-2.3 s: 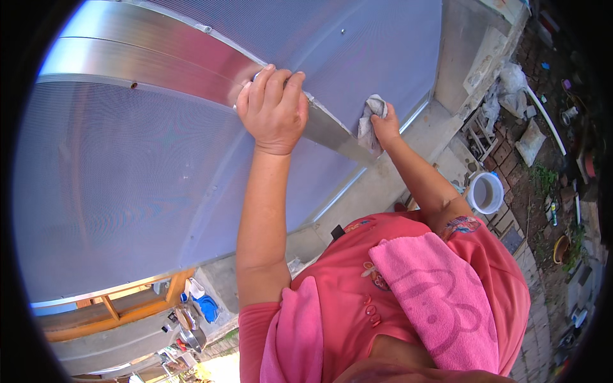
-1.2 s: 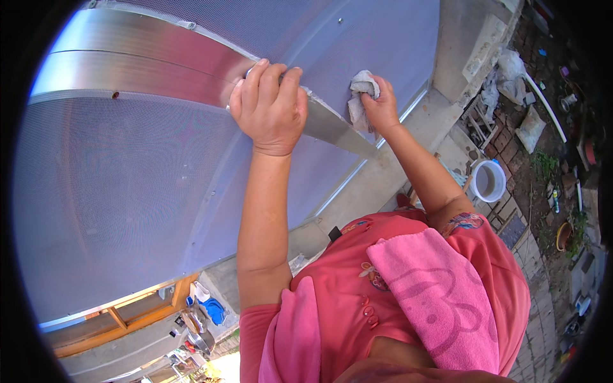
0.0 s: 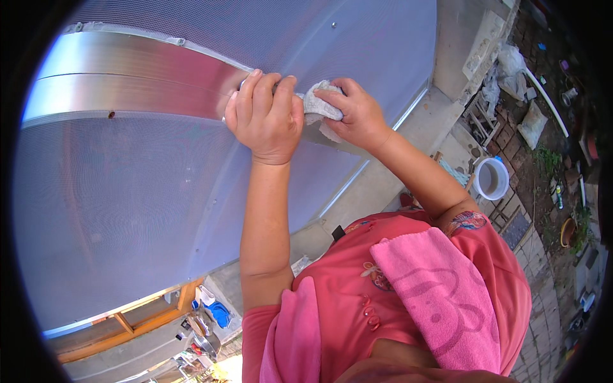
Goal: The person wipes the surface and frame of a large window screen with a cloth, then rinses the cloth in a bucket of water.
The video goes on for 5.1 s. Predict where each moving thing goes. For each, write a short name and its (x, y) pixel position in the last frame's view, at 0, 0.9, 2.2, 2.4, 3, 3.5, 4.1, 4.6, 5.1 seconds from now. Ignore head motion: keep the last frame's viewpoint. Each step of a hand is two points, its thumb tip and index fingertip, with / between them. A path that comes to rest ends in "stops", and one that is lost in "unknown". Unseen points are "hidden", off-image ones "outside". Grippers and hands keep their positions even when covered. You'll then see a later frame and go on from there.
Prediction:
gray-white cleaning cloth: (323, 105) (364, 125) (412, 5) (371, 39) outside (378, 20) (347, 38) stops
left hand: (286, 92)/(291, 81) (279, 90)/(291, 81) (272, 99)/(285, 85) (269, 100)/(283, 87) (272, 97)/(285, 85) (271, 98)/(284, 85) (272, 100)/(285, 83) (280, 96)/(288, 71) (281, 96)/(291, 69)
right hand: (331, 115)/(321, 94) (363, 119)/(365, 106) (411, 8)/outside (375, 44)/(381, 22) (398, 1)/outside (378, 24)/(380, 3) (353, 44)/(345, 20) (356, 42)/(347, 16) (350, 46)/(343, 19)

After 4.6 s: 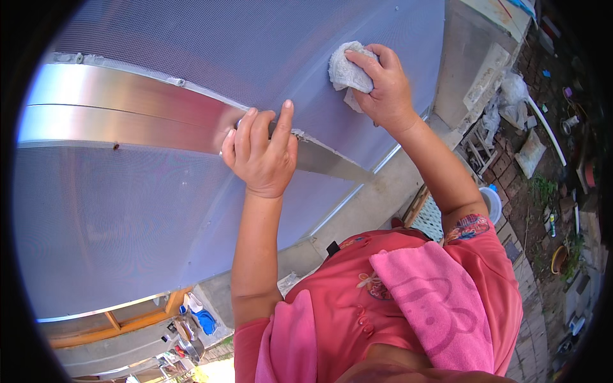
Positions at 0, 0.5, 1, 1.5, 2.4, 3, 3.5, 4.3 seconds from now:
gray-white cleaning cloth: (350, 70) (348, 70) (345, 62) (331, 72) (277, 92) (253, 82) outside hidden
left hand: (278, 129)/(288, 105) (279, 129)/(290, 104) (283, 128)/(287, 105) (284, 124)/(286, 100) (282, 123)/(273, 102) (285, 124)/(281, 105) (288, 124)/(287, 104) (297, 122)/(293, 102)
right hand: (357, 77)/(350, 50) (351, 81)/(346, 54) (349, 72)/(341, 44) (333, 82)/(324, 57) (294, 94)/(265, 75) (276, 78)/(234, 68) outside unknown

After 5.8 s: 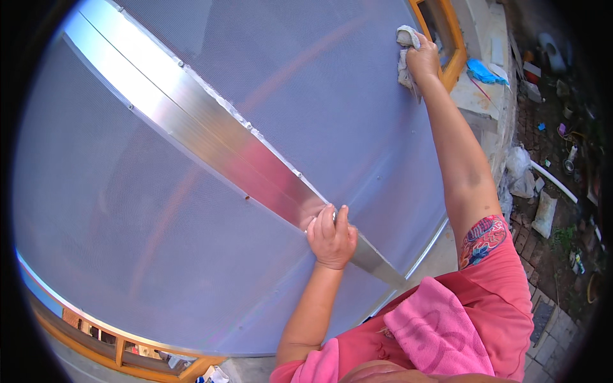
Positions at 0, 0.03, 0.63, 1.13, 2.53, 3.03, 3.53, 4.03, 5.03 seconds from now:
gray-white cleaning cloth: (407, 52) (407, 51) (423, 75) (378, 130) (477, 282) (482, 294) (486, 290) (497, 283) (505, 322)
left hand: (343, 221)/(346, 205) (343, 221)/(346, 206) (342, 219)/(345, 204) (337, 223)/(340, 208) (336, 210)/(345, 204) (337, 208)/(342, 204) (338, 210)/(343, 204) (328, 220)/(337, 211) unknown
right hand: (411, 44)/(412, 28) (412, 46)/(413, 30) (426, 69)/(428, 54) (385, 137)/(377, 116) (480, 269)/(480, 264) (484, 284)/(484, 281) (486, 278)/(484, 277) (499, 271)/(496, 271) (509, 309)/(512, 305)

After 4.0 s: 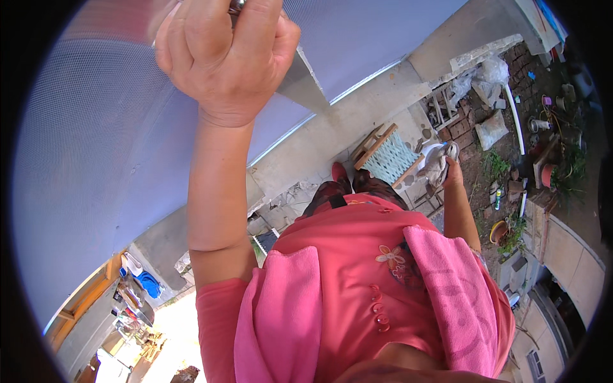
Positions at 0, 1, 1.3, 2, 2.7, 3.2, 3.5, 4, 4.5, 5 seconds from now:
gray-white cleaning cloth: (436, 165) (432, 212) (430, 206) (442, 210) (468, 146) (455, 51) (462, 29) (477, 12) hidden hidden
right hand: (444, 155)/(439, 152) (440, 202)/(443, 198) (439, 196)/(441, 194) (453, 200)/(452, 198) (482, 141)/(471, 130) (468, 40)/(449, 30) (476, 19)/(457, 7) (495, 6)/outside unknown

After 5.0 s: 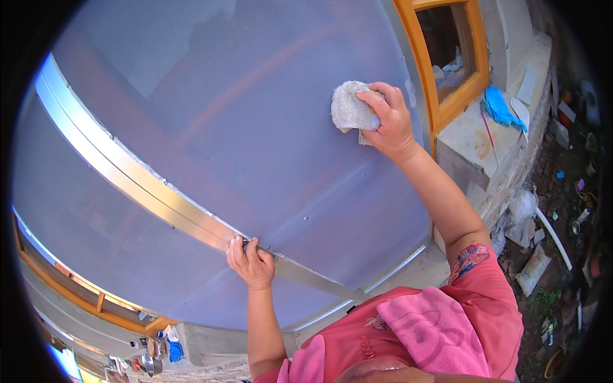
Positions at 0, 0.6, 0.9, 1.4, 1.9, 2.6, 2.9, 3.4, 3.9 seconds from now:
gray-white cleaning cloth: (354, 107) (351, 114) (349, 118) (350, 118) (347, 121) (354, 112) (355, 113) (363, 109) (364, 107)
left hand: (256, 251)/(253, 240) (328, 19)/(328, 10) outside outside outside (499, 127)/(510, 112) (471, 142)/(477, 126) (353, 218)/(338, 209) (268, 244)/(247, 241)
right hand: (362, 120)/(359, 95) (357, 129)/(357, 101) (357, 130)/(355, 107) (357, 128)/(356, 108) (354, 132)/(353, 109) (358, 125)/(361, 98) (359, 124)/(362, 95) (364, 113)/(367, 87) (365, 112)/(367, 86)

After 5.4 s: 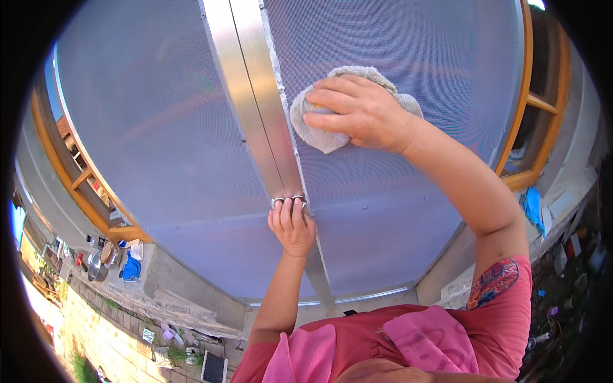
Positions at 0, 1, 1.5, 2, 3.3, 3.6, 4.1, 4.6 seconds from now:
gray-white cleaning cloth: (335, 107) (324, 53) (339, 121) (452, 38) (479, 98) (468, 117) (473, 125) (485, 27)
right hand: (335, 117)/(314, 116) (328, 56)/(301, 49) (340, 137)/(321, 138) (456, 9)/outside (482, 106)/(490, 87) (468, 130)/(481, 111) (475, 136)/(483, 116) (500, 15)/outside

